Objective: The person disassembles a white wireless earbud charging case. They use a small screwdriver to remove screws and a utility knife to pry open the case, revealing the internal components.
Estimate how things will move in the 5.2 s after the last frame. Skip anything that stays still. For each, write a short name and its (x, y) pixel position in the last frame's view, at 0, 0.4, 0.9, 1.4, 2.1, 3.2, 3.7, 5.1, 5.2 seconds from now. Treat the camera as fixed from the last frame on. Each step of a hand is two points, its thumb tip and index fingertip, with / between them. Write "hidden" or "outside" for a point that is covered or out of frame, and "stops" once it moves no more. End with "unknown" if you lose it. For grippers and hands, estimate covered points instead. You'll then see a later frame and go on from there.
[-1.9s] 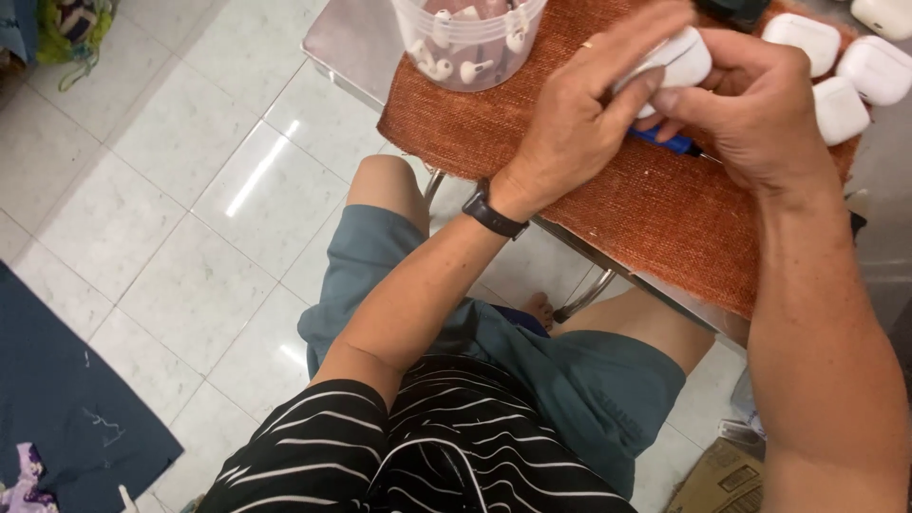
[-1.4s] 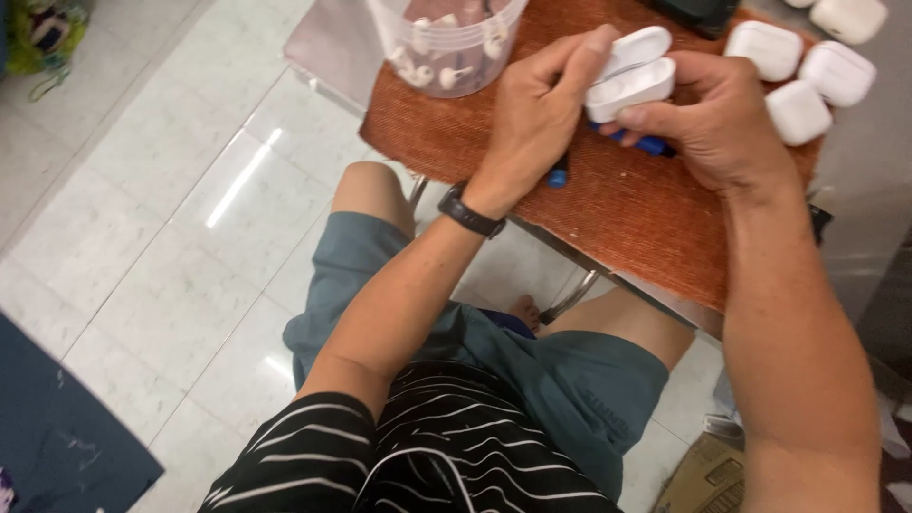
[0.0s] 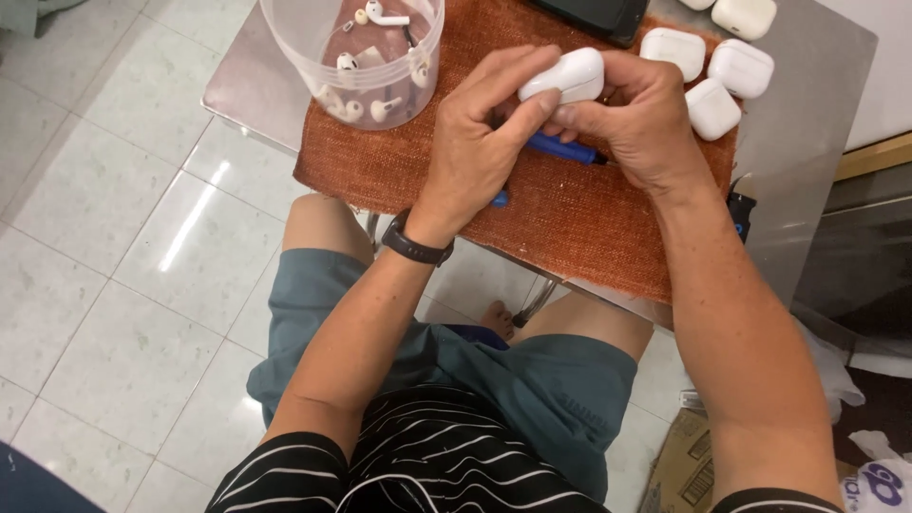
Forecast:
white earbud case with hinged lid and inner frame: (564, 76) (564, 77) (554, 86) (531, 60) (514, 135) (513, 138) (502, 127) (532, 134) (536, 132)
blue-handled screwdriver: (573, 151) (573, 151) (573, 151) (573, 151) (573, 151) (573, 151) (573, 151) (569, 198) (545, 201)
left hand: (551, 95)/(555, 51) (533, 83)/(546, 43) (556, 91)/(550, 48) (510, 39)/(525, 67) (484, 69)/(512, 104) (495, 55)/(516, 124) (478, 106)/(500, 85) (532, 142)/(551, 113) (527, 131)/(544, 103)
right hand: (546, 108)/(551, 82) (547, 104)/(549, 79) (546, 123)/(551, 76) (560, 91)/(557, 53) (545, 149)/(526, 113) (519, 136)/(508, 148) (732, 113)/(740, 148) (529, 166)/(572, 152) (533, 173)/(564, 160)

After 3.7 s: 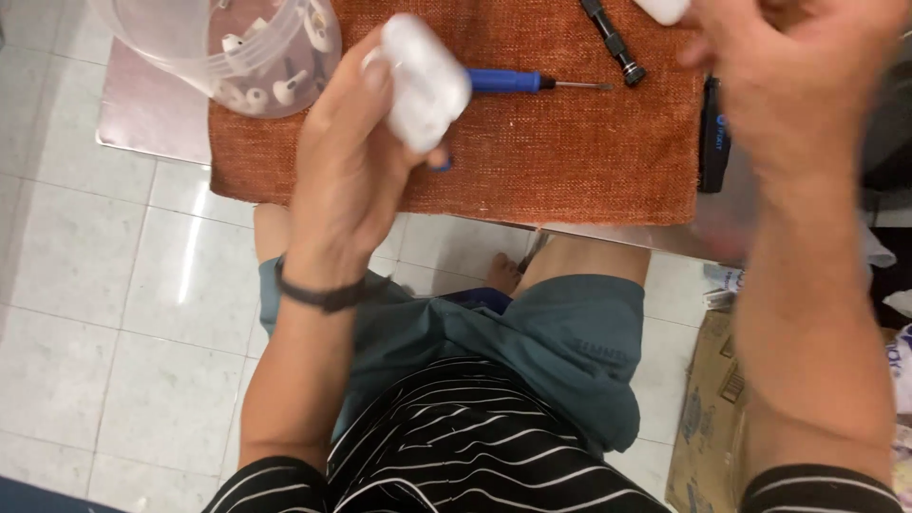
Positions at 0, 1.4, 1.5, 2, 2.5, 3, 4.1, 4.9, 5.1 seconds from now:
white earbud case with hinged lid and inner frame: (420, 83) (449, 85) (448, 83) (340, 119) (378, 133) (383, 139) (386, 123) (411, 116) (395, 113)
blue-handled screwdriver: (520, 81) (516, 149) (490, 159) (568, 92) (525, 74) stops
black-handled pry knife: (714, 135) (714, 135) (714, 135) (714, 135) (708, 115) (511, 177) (422, 193) (462, 217) (465, 222)
left hand: (378, 68)/(407, 31) (447, 96)/(462, 53) (431, 86)/(447, 43) (330, 53)/(397, 109) (328, 78)/(411, 64) (329, 91)/(404, 68) (349, 67)/(416, 70) (409, 59)/(458, 89) (390, 54)/(442, 76)
right hand: outside/(709, 29) (462, 122)/(501, 94) (464, 130)/(493, 107) (531, 115)/(569, 37) (699, 133)/(743, 100) (582, 179)/(576, 124) (464, 181)/(454, 152) (434, 163)/(445, 215) (434, 163)/(438, 214)

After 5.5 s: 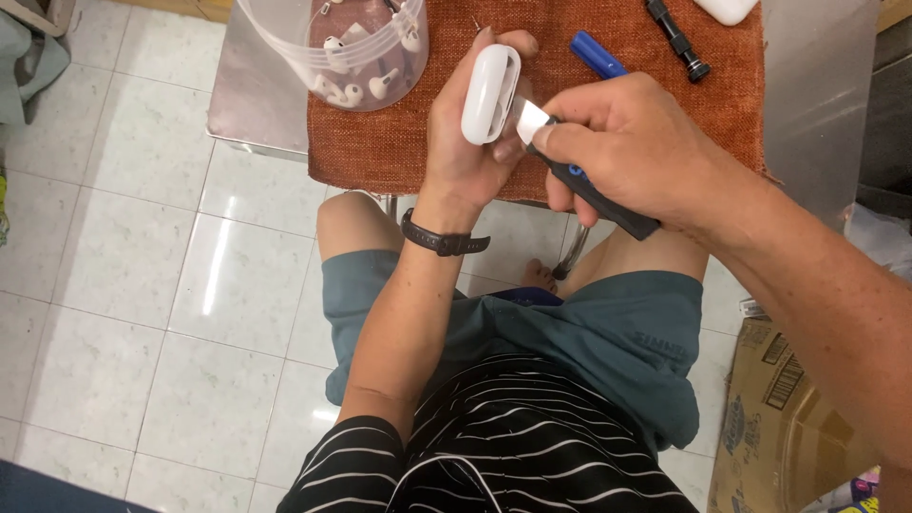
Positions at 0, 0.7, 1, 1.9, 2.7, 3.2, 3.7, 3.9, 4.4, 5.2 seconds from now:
white earbud case with hinged lid and inner frame: (490, 94) (500, 100) (498, 103) (481, 88) (467, 94) (482, 89) (489, 92) (491, 90) (494, 83) (506, 97)
blue-handled screwdriver: (600, 58) (600, 58) (600, 58) (600, 58) (627, 9) (643, 100) (598, 124) (565, 143) (568, 161) (556, 132)
black-handled pry knife: (581, 177) (574, 182) (566, 182) (641, 164) (699, 132) stops
left hand: (486, 34)/(537, 43) (485, 33)/(535, 42) (479, 38)/(531, 53) (486, 44)/(526, 61) (461, 44)/(509, 55) (467, 36)/(518, 51) (472, 33)/(520, 42) (466, 33)/(518, 37) (468, 33)/(517, 45) (491, 37)/(536, 54)
right hand: (537, 136)/(534, 178) (534, 133)/(549, 191) (531, 133)/(546, 177) (597, 80)/(595, 124) (617, 34)/(651, 51) (634, 98)/(639, 77) (583, 125)/(578, 113) (537, 127)/(548, 147) (569, 176)/(548, 132) (555, 144)/(591, 187)

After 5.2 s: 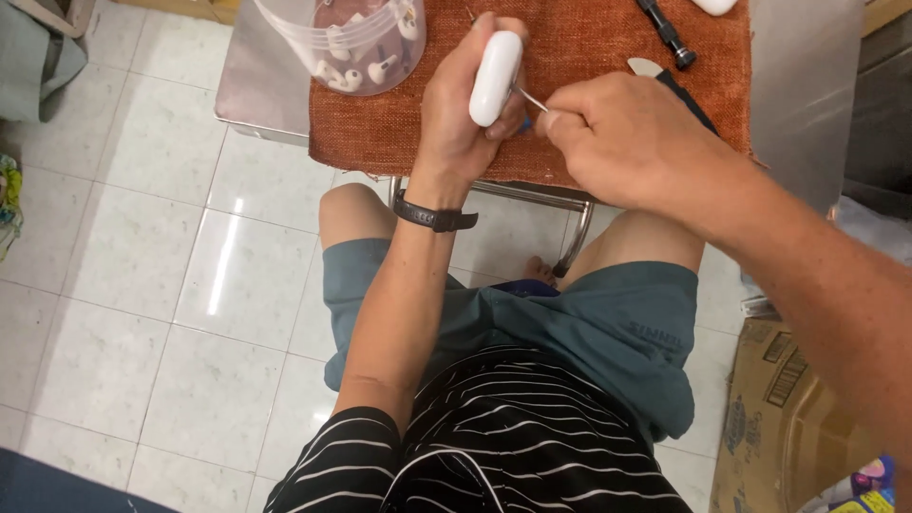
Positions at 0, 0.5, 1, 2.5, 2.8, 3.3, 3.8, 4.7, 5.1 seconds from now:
white earbud case with hinged lid and inner frame: (496, 78) (476, 63) (483, 63) (465, 50) (483, 25) (560, 12) outside outside outside
white earbud case outer shell: hidden hidden hidden hidden hidden (526, 30) (509, 7) (482, 53) (437, 71)
blue-handled screwdriver: (542, 107) (518, 88) (518, 85) (509, 62) (560, 32) (575, 65) (590, 96) stops
left hand: (481, 19)/(523, 36) (486, 33)/(522, 45) (478, 19)/(516, 33) (476, 19)/(512, 32) outside/(508, 6) outside outside (524, 46)/outside outside
right hand: (541, 120)/(576, 161) (529, 99)/(562, 149) (524, 95)/(539, 153) (530, 74)/(537, 105) (561, 59)/(570, 105) (547, 35)/(545, 10) (574, 5)/outside outside outside

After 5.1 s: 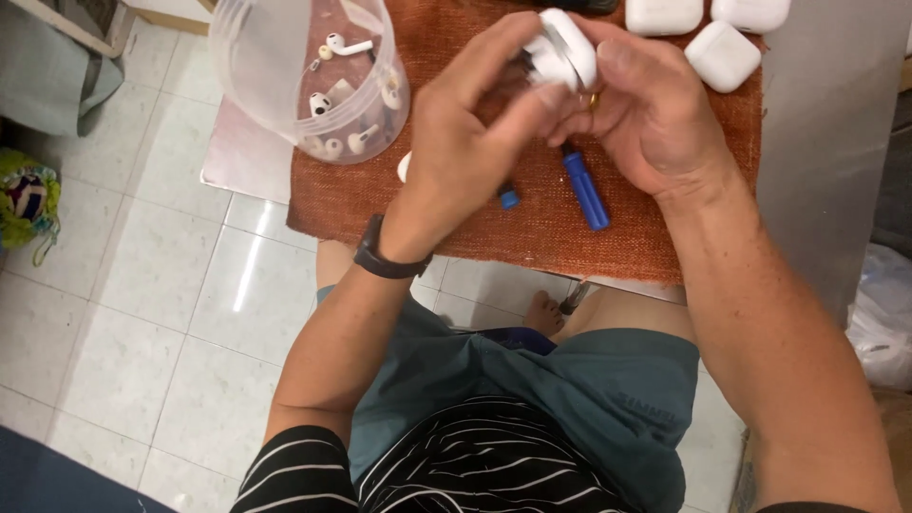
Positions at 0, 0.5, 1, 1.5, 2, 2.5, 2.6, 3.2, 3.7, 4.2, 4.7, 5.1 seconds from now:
white earbud case with hinged lid and inner frame: (561, 53) (547, 33) outside outside outside outside outside outside outside outside outside outside
left hand: (555, 88)/(540, 18) outside/(548, 54) outside outside (589, 34)/outside (588, 29)/outside (579, 16)/outside (587, 6)/outside (589, 42)/outside (590, 40)/outside (569, 9)/outside outside
right hand: (593, 52)/(541, 30) (549, 66)/(559, 3) outside outside outside outside (622, 9)/outside (610, 22)/outside (603, 49)/outside (607, 43)/outside (613, 23)/outside (621, 14)/outside

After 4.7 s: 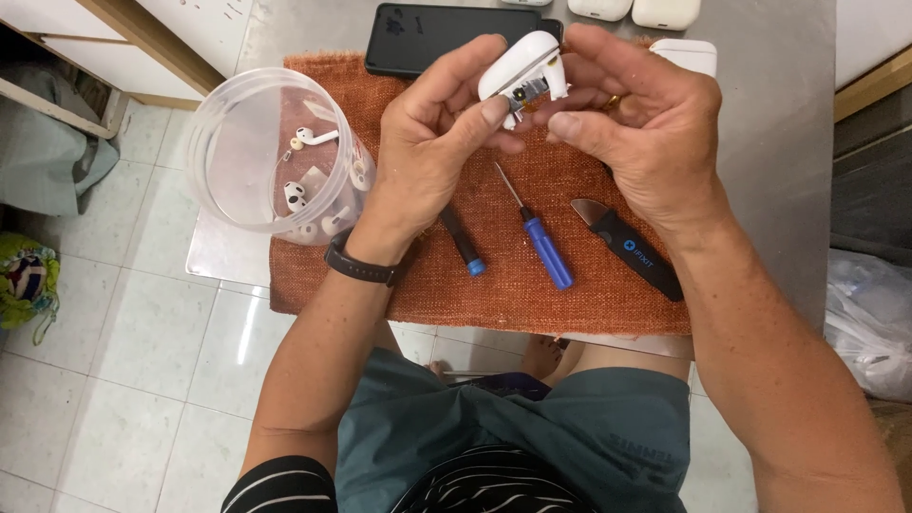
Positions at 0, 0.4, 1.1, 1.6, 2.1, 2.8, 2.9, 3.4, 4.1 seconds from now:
white earbud case with hinged lid and inner frame: (523, 77) (530, 87) (535, 90) (531, 93) (530, 99) (512, 105) (506, 106) (517, 97) (528, 94)
left hand: (505, 110)/(501, 42) (491, 95)/(502, 58) (503, 105)/(500, 70) (491, 91)/(498, 60) (499, 98)/(502, 53) (495, 100)/(505, 52) (509, 114)/(506, 47) (508, 119)/(502, 40) (515, 118)/(498, 44)
right hand: (547, 118)/(566, 32) (553, 110)/(544, 64) (558, 109)/(554, 67) (554, 109)/(547, 76) (563, 108)/(550, 74) (527, 119)/(525, 108) (519, 126)/(512, 119) (527, 118)/(531, 78) (538, 121)/(535, 88)

